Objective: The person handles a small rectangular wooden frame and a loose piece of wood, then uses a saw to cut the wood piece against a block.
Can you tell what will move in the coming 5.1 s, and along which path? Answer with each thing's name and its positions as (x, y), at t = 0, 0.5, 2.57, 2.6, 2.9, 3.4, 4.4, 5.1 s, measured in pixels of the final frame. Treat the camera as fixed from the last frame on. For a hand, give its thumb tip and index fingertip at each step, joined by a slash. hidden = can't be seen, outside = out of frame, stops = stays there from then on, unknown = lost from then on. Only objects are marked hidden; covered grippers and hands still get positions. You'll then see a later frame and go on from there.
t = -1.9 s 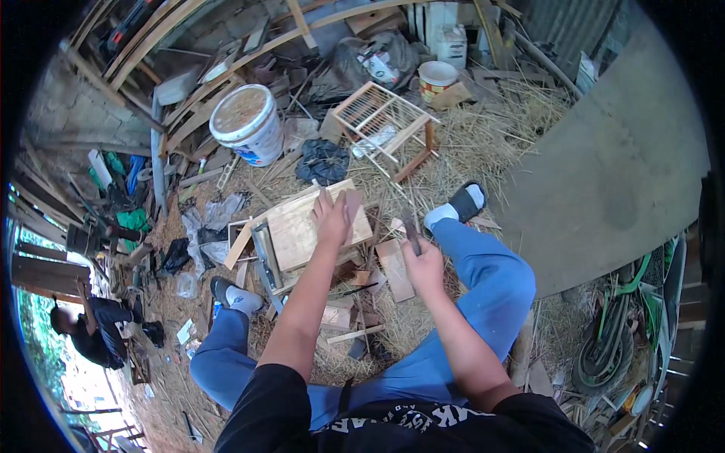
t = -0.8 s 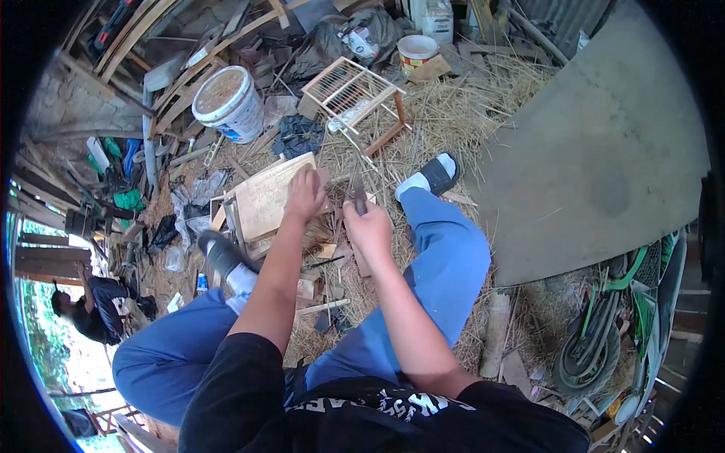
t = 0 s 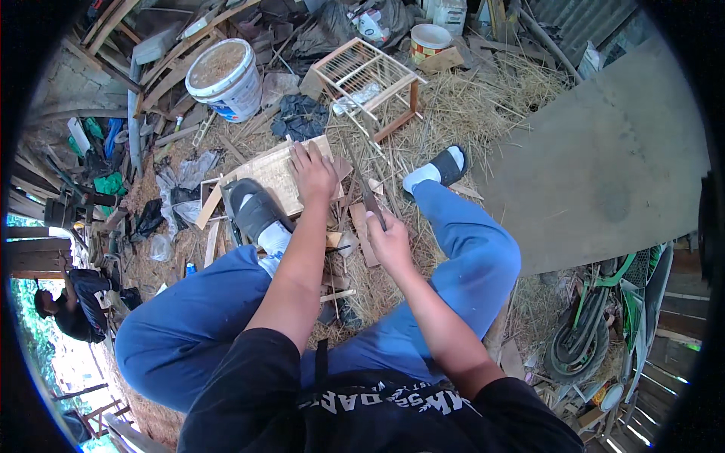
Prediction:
hand saw with wooden handle: (366, 191) (358, 190) (351, 185) (351, 183) (358, 202) (349, 176) (350, 187) (360, 213)
right hand: (367, 214)/(370, 231) (368, 222)/(366, 239) (359, 227)/(365, 206) (358, 223)/(364, 202) (363, 230)/(369, 210) (360, 209)/(366, 190) (359, 216)/(363, 195) (367, 248)/(376, 224)

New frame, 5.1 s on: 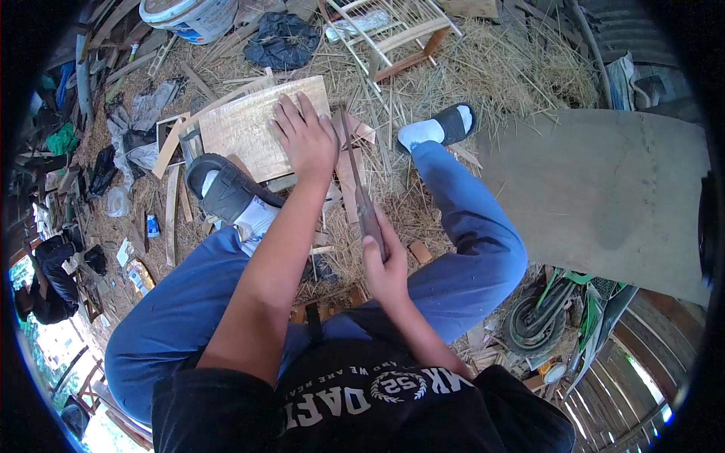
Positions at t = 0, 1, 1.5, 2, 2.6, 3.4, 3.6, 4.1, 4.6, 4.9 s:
hand saw with wooden handle: (359, 190) (358, 168) (352, 142) (349, 129) (353, 167) (352, 160) (350, 137) (355, 171) (353, 161) (354, 180)
right hand: (366, 237)/(377, 205) (364, 202)/(369, 178) (359, 179)/(360, 155) (352, 179)/(362, 151) (357, 200)/(364, 173) (357, 192)/(364, 166) (354, 189)/(361, 163) (358, 208)/(365, 181) (358, 194)/(367, 167) (356, 219)/(365, 191)

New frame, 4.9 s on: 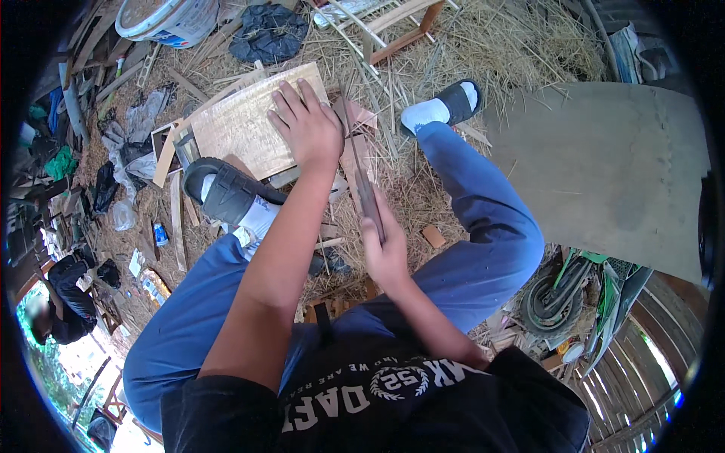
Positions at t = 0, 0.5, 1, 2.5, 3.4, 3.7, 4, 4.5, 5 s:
hand saw with wooden handle: (359, 170) (357, 160) (349, 121) (365, 126) (348, 114) (363, 154) (361, 123) (366, 160) (353, 114)
small reddish-brown wood piece: (343, 114) (341, 114) (339, 114) (353, 126) (341, 111) (342, 111) (348, 116) stops
left hand: (322, 105)/(299, 81) (322, 105)/(299, 81) (323, 102)/(300, 79) (332, 111)/(317, 81) (320, 100)/(295, 78) (320, 101)/(294, 80) (327, 103)/(301, 81) (325, 100)/(306, 77) (330, 100)/(312, 77)
right hand: (365, 211)/(371, 180) (364, 195)/(372, 165) (356, 170)/(366, 141) (356, 172)/(365, 148) (358, 157)/(365, 138) (369, 184)/(373, 162) (364, 157)/(371, 138) (375, 200)/(379, 176) (366, 155)/(369, 136)

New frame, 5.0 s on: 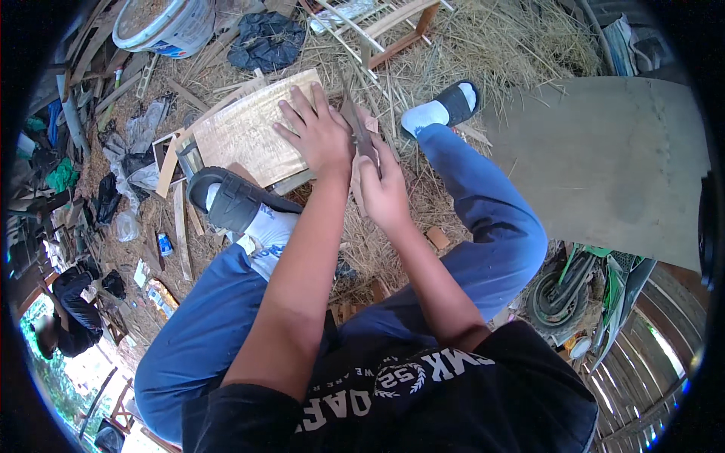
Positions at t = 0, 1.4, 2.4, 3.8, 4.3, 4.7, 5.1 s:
hand saw with wooden handle: (355, 120) (338, 133) (356, 173) (341, 123) (351, 167) (352, 175) (353, 174)
small reddish-brown wood piece: (350, 118) (331, 125) hidden hidden hidden (333, 119) (334, 119)
left hand: (331, 106)/(311, 84) (310, 112)/(284, 94) unknown
right hand: (368, 161)/(371, 141) (350, 183)/(354, 160) (364, 207)/(366, 184) (353, 170)/(358, 147) (361, 203)/(365, 180) stops

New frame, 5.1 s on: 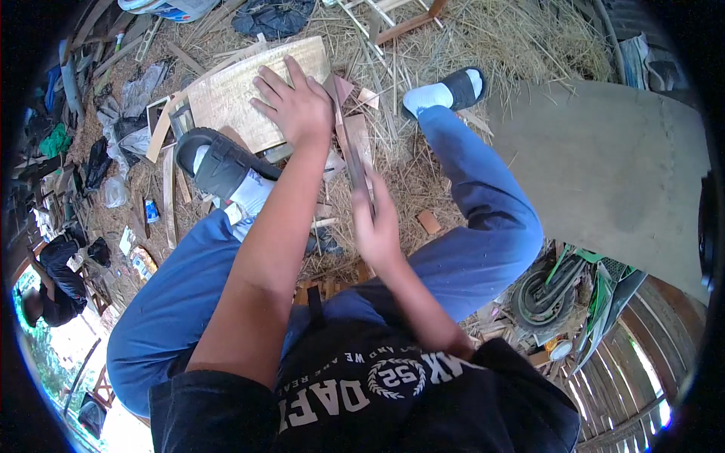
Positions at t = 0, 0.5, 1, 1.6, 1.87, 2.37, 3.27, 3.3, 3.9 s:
hand saw with wooden handle: (349, 145) (348, 144) (342, 97) (353, 162) (342, 120) (351, 161) (341, 102) (342, 99) (351, 143)
right hand: (356, 181)/(361, 156) (356, 180)/(363, 157) (349, 151)/(356, 126) (359, 198)/(368, 167) (350, 155)/(357, 132) (358, 196)/(368, 167) (351, 162)/(359, 138) (347, 149)/(355, 125) (356, 181)/(364, 155)

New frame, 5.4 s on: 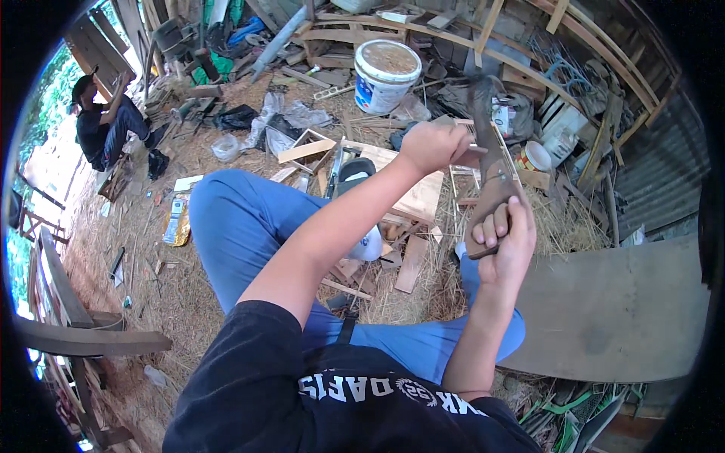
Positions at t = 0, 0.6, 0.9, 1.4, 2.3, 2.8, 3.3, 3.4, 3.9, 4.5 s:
hand saw with wooden handle: (491, 162) (481, 180) (500, 189) (500, 211) (644, 272) (450, 185) (416, 181) (422, 190) (443, 183) hidden
small reddish-brown wood piece: (470, 147) (440, 167) (458, 173) (451, 176) (369, 124) (410, 141) (436, 144) (444, 150) (545, 204) (539, 321)
left hand: (469, 140)/(455, 140) (431, 171)/(423, 165) (440, 181)/(432, 171) (441, 179)/(436, 167) (379, 139)/(372, 135) (409, 136)/(415, 141) (428, 166)/(425, 128) (435, 170)/(435, 132) (523, 219)/(544, 181) (539, 312)/(522, 315)
right hand: (510, 200)/(506, 179) (503, 212)/(504, 190) (514, 224)/(518, 204) (525, 245)/(523, 226) (610, 308)/(620, 288) (450, 199)/(460, 187) (417, 202)/(421, 187) (447, 187)/(442, 177) (573, 222)/(559, 213) (550, 341)/(550, 345)

